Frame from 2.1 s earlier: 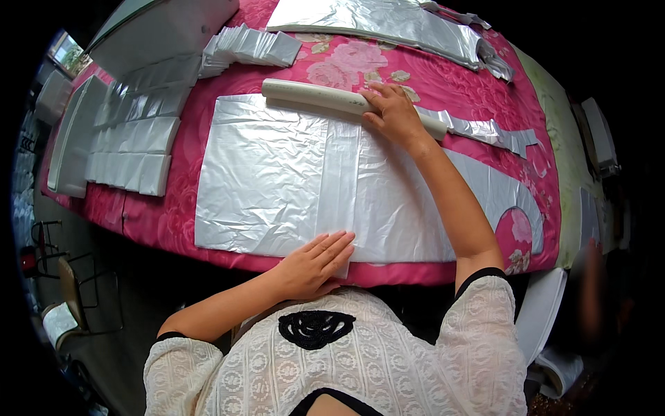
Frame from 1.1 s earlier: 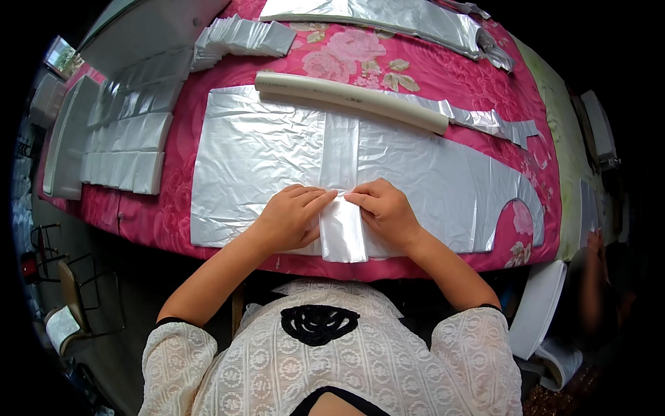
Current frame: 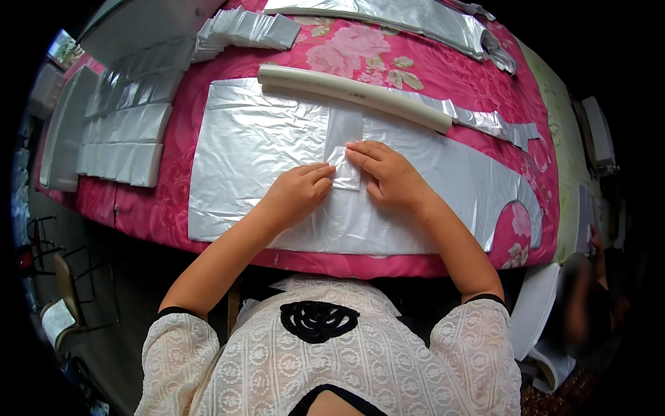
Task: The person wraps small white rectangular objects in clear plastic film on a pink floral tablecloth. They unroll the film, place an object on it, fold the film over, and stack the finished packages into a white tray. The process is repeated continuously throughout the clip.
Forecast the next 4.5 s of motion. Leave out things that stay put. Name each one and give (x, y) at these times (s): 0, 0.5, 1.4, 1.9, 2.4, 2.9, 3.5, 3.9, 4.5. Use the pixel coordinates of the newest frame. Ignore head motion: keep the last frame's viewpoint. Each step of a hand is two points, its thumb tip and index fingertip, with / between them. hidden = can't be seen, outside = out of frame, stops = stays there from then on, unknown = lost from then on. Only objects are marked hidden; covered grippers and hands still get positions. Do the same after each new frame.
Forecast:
white plastic tube: (356, 92) (356, 92) (356, 92) (356, 92) (356, 92) (356, 92) (357, 104) (389, 168) (415, 184)
thin translucent plastic apron: (344, 151) (346, 191) (353, 168) (343, 167) (338, 105) (333, 55) (354, 46) stops
thin translucent plastic apron: (306, 154) (306, 154) (306, 154) (306, 154) (306, 154) (306, 154) (306, 154) (306, 154) (435, 179)
left hand: (326, 187)/(328, 181) (326, 225)/(341, 200) (365, 198)/(348, 143) (316, 208)/(311, 175) (255, 270)/(264, 269) (244, 252)/(242, 235) (269, 248)/(273, 230) (390, 233)/(398, 178) (413, 250)/(423, 204)
right hand: (366, 179)/(350, 152) (361, 213)/(349, 205) (355, 168)/(364, 184) (351, 177)/(359, 151) (245, 268)/(234, 242) (343, 61)/(343, 64) (396, 128)/(398, 105) (410, 213)/(411, 190) (526, 203)/(528, 201)

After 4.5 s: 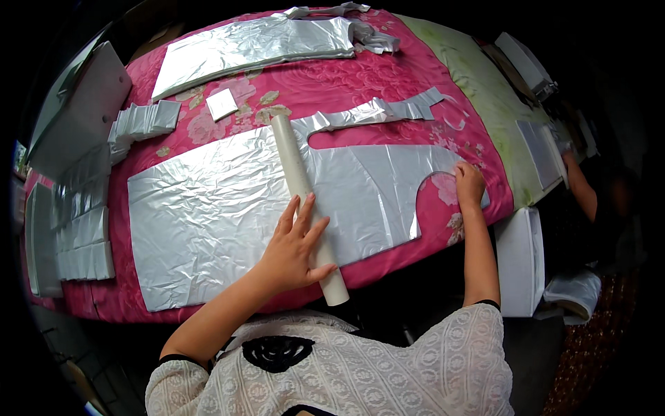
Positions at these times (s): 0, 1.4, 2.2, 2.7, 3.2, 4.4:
white plastic tube: (306, 206) (318, 219) (314, 218) (314, 217) (314, 217) (236, 236)
thin translucent plastic apron: (327, 192) (248, 228) (240, 215) (248, 203) (233, 204) (201, 235)
left hand: (331, 267)/(324, 221) (152, 236)/(151, 228) (303, 233)/(292, 193) (302, 233)/(291, 193) (303, 234)/(292, 194) (145, 292)/(134, 272)
right hand: (457, 168)/(460, 165) (338, 307)/(348, 302) (324, 247)/(345, 248) (383, 88)/(365, 87) (313, 62)/(317, 47) (212, 353)/(197, 340)

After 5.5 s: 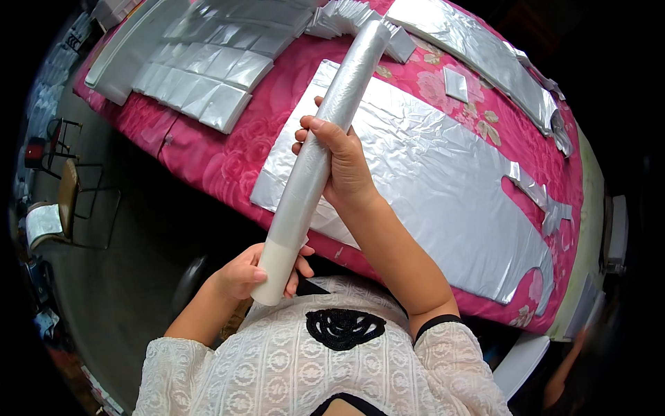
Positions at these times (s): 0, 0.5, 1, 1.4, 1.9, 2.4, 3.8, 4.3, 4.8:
white plastic tube: (317, 156) (345, 171) (332, 230) (326, 238) (314, 278) (411, 217) (419, 188) (445, 136) (445, 136)
thin translucent plastic apron: (332, 120) (370, 141) (380, 193) (369, 204) (446, 192) (409, 194) (401, 210) (402, 210) (411, 209)
left hand: (263, 276)/(309, 248) (313, 229)/(318, 217) (286, 279)/(306, 281) (285, 285)/(307, 281) (248, 310)/(265, 298) (379, 235)/(399, 219) (376, 277)/(402, 258) (359, 281)/(383, 268) (372, 256)/(402, 240)
right hand: (312, 120)/(318, 104) (337, 153)/(352, 143) (447, 138)/(441, 136) (412, 162)/(412, 171) (508, 165)/(506, 167) (455, 144)/(452, 147) (420, 200)/(423, 175) (422, 206)/(413, 185) (417, 233)/(412, 217)

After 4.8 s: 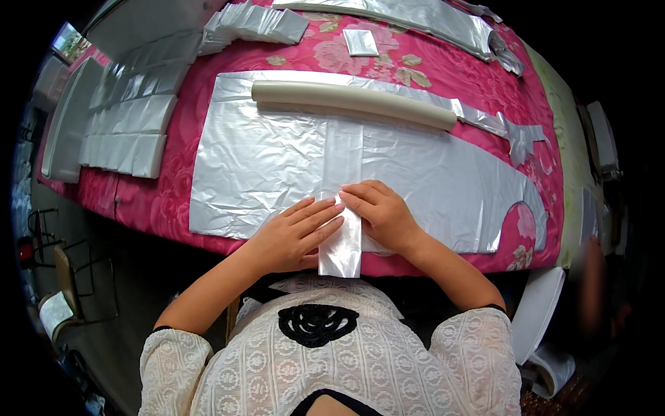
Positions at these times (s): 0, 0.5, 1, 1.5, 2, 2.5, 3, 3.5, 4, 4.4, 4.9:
thin translucent plastic apron: (343, 187) (345, 166) (346, 157) (344, 158) (345, 155) (346, 154) (345, 182) (345, 164) (353, 163) (347, 163) (359, 99)
left hand: (319, 248)/(341, 223) (318, 176)/(319, 157) (352, 222)/(343, 172) (328, 197)/(335, 181) (328, 188)/(329, 180) (333, 193)/(341, 164) (318, 211)/(341, 191) (328, 165)/(310, 133) (367, 198)/(346, 139) (360, 190)/(337, 134) (254, 260)/(266, 265)
right hand: (360, 210)/(346, 196) (360, 182)/(357, 184) (355, 179)/(362, 174) (358, 182)/(347, 153) (370, 169)/(350, 153) (367, 165)/(349, 155) (369, 204)/(356, 196) (353, 164)/(363, 180) (352, 162)/(363, 179) (368, 183)/(377, 165) (259, 236)/(255, 199)

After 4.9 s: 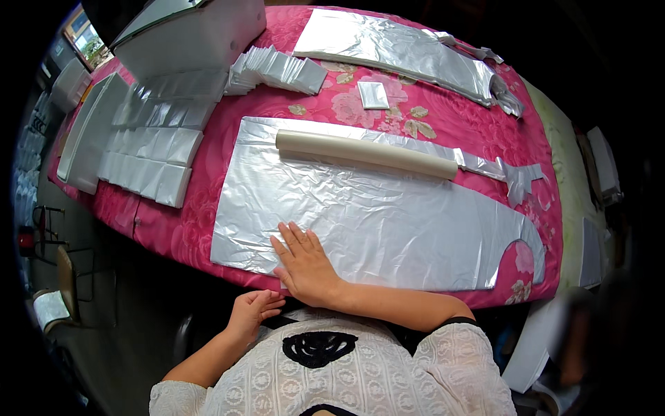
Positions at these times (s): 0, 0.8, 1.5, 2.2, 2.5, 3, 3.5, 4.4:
white plastic tube: (368, 152) (368, 152) (390, 173) (416, 224) (422, 226) (431, 229) (420, 235) (421, 236)
thin translucent plastic apron: (372, 150) (382, 88) (378, 95) stops
thin translucent plastic apron: (353, 213) (353, 213) (353, 213) (353, 213) (420, 224) (348, 217) (330, 211) (341, 207)
left hand: (269, 291)/(279, 297) (292, 283)/(287, 251) (336, 269)/(346, 237) (416, 288)/(424, 247) (423, 285)/(435, 247) (336, 219)/(338, 223) (263, 195)/(264, 196) (402, 250)/(408, 210)
right hand: (276, 270)/(274, 236) (394, 95)/(394, 96) (421, 224)/(427, 205) (528, 240)/(531, 232) (516, 239)/(523, 243) (401, 307)/(419, 293) (406, 320)/(414, 317) (417, 297)/(422, 302)

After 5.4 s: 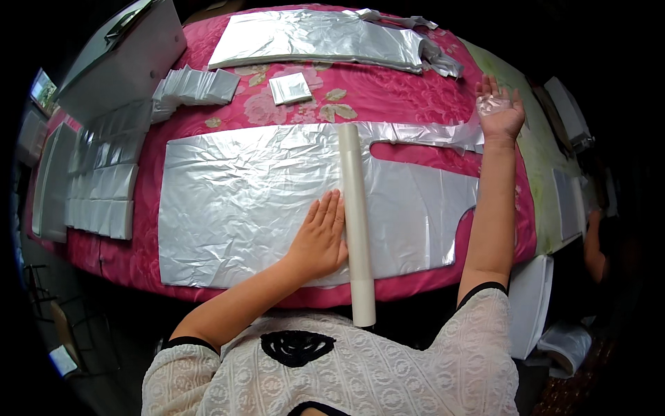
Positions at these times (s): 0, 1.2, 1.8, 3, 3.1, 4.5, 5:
white plastic tube: (356, 222) (355, 220) (212, 229) (226, 240) (229, 247) (275, 302) (277, 225)
thin translucent plastic apron: (291, 203) (300, 195) (230, 194) (247, 206) (250, 215) (305, 202) (290, 199)
left hand: (342, 240)/(339, 200) (324, 243)/(320, 196) (171, 300)/(158, 275) (219, 301)/(228, 287) (218, 308)/(229, 294) (204, 337)/(215, 312) (275, 309)/(277, 260)
right hand: (513, 86)/(498, 79) (364, 250)/(356, 216) (205, 238)/(193, 216) (207, 195)/(222, 180) (219, 181)/(233, 169) (337, 127)/(339, 132) (295, 141)/(298, 144)

